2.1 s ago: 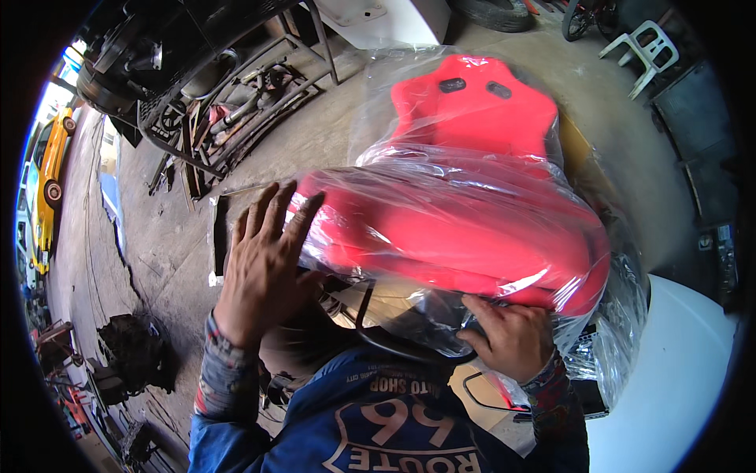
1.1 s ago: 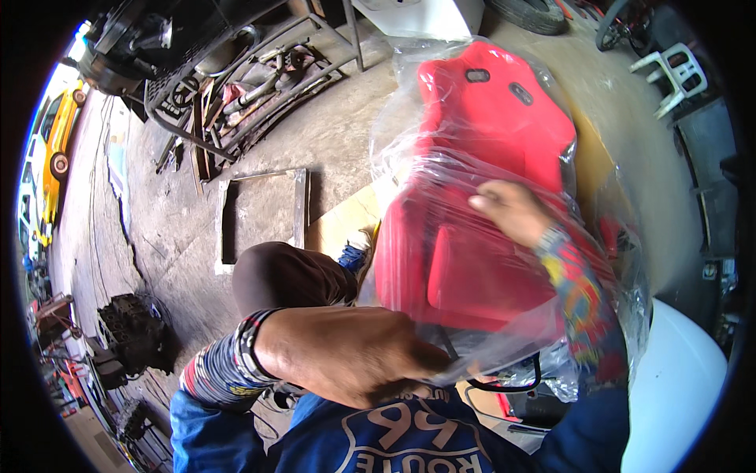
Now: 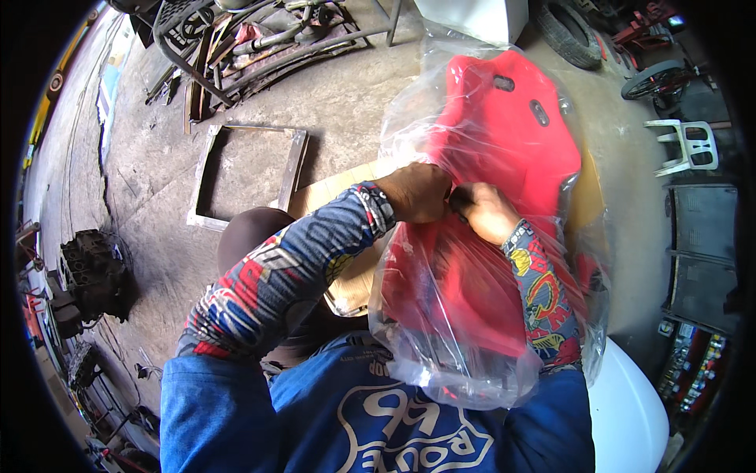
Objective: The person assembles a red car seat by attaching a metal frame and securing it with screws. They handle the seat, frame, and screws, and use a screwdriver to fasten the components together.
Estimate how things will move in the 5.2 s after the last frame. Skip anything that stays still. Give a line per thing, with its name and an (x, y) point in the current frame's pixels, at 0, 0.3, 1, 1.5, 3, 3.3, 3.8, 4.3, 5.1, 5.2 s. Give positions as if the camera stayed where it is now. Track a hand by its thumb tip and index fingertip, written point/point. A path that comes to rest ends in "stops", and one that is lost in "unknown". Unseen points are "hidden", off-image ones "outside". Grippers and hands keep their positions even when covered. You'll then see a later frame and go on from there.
red car seat wrapped in clear plastic: (487, 225) (480, 234) (504, 269) (512, 292) (510, 280) (512, 222) (505, 217) (499, 200) (504, 197) (505, 195)
left hand: (444, 209)/(438, 199) (444, 205)/(441, 195) (421, 349)/(424, 324) (435, 365)/(436, 335) (445, 283)/(428, 242) (433, 172)/(399, 152) (425, 159)/(396, 132) (393, 257)/(368, 243) (482, 274)/(484, 268) (491, 267)/(489, 263)
right hand: (455, 201)/(453, 203) (453, 208)/(447, 212) (443, 359)/(449, 341) (565, 400)/(578, 402) (469, 365)/(502, 369) (456, 305)/(507, 272) (467, 311)/(503, 289) (504, 261)/(508, 260) (500, 275)/(501, 258) (493, 277)/(500, 260)

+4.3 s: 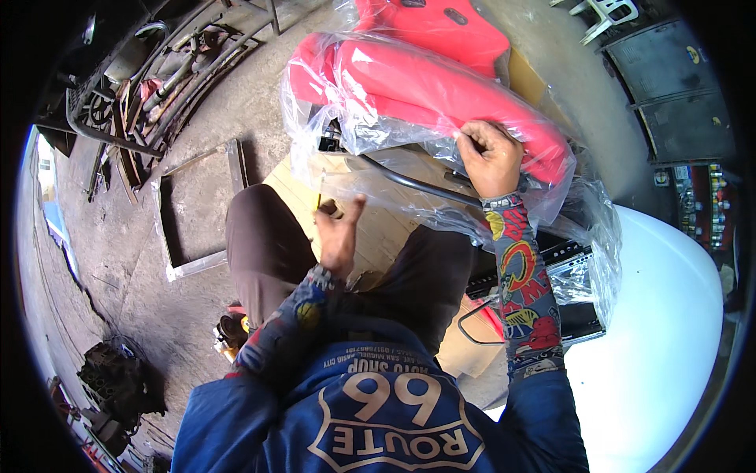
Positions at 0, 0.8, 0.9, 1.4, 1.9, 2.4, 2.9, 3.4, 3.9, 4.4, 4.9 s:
red car seat wrapped in clear plastic: (425, 85) (430, 84) (431, 83) (428, 82) (454, 89) (467, 99) (452, 92) (457, 91) (459, 88) (450, 90) (446, 89)
left hand: (358, 196)/(332, 200) (448, 163)/(449, 158) (455, 154)/(452, 154) (464, 200)/(460, 168) (448, 141)/(428, 130) (429, 126)/(425, 116) (447, 133)/(447, 120) (450, 136)/(448, 118) (457, 114)/(439, 108) (415, 139)/(413, 122) (438, 104)/(417, 97)
right hand: (462, 138)/(465, 135) (468, 158)/(460, 142) (462, 165)/(461, 147) (472, 143)/(477, 148) (470, 139)/(475, 140) (493, 245)/(551, 258) (450, 197)/(460, 195) (473, 148)/(473, 141) (454, 234)/(464, 225) (472, 138)/(473, 127) (479, 118)/(479, 77)

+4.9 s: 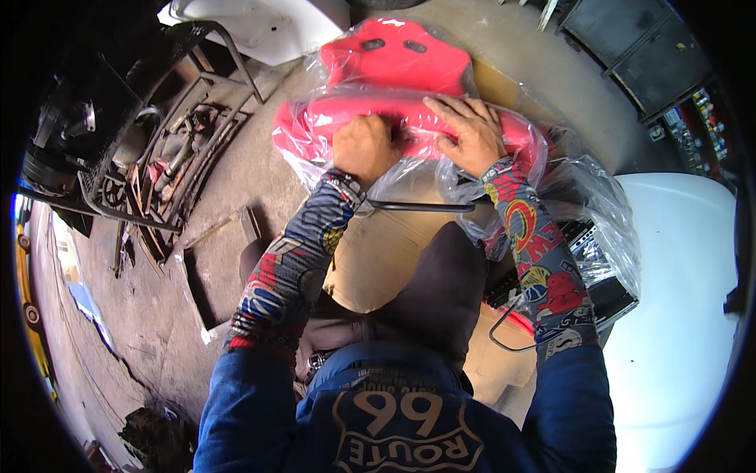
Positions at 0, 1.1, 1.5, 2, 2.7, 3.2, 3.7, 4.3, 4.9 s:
red car seat wrapped in clear plastic: (404, 118) (380, 117) (403, 103) (411, 114) stops
roll of masking tape with yellow core: hidden (354, 282) (392, 292) (391, 141) (397, 135) (407, 136) (403, 143) (419, 122) (399, 130)
left hand: (403, 134)/(385, 133) (368, 289)/(360, 285) (354, 277)/(379, 265) (400, 161)/(410, 174) (416, 141)/(431, 154) (399, 140)/(407, 153) (374, 146)/(371, 143) (430, 176)/(414, 140) (417, 159)/(421, 134)
right hand: (443, 135)/(430, 98) (443, 130)/(438, 108) (437, 125)/(436, 104) (438, 124)/(445, 112) (438, 132)/(425, 130) (425, 162)/(414, 157) (412, 174)/(415, 166) (441, 139)/(431, 137) (431, 141)/(429, 133)

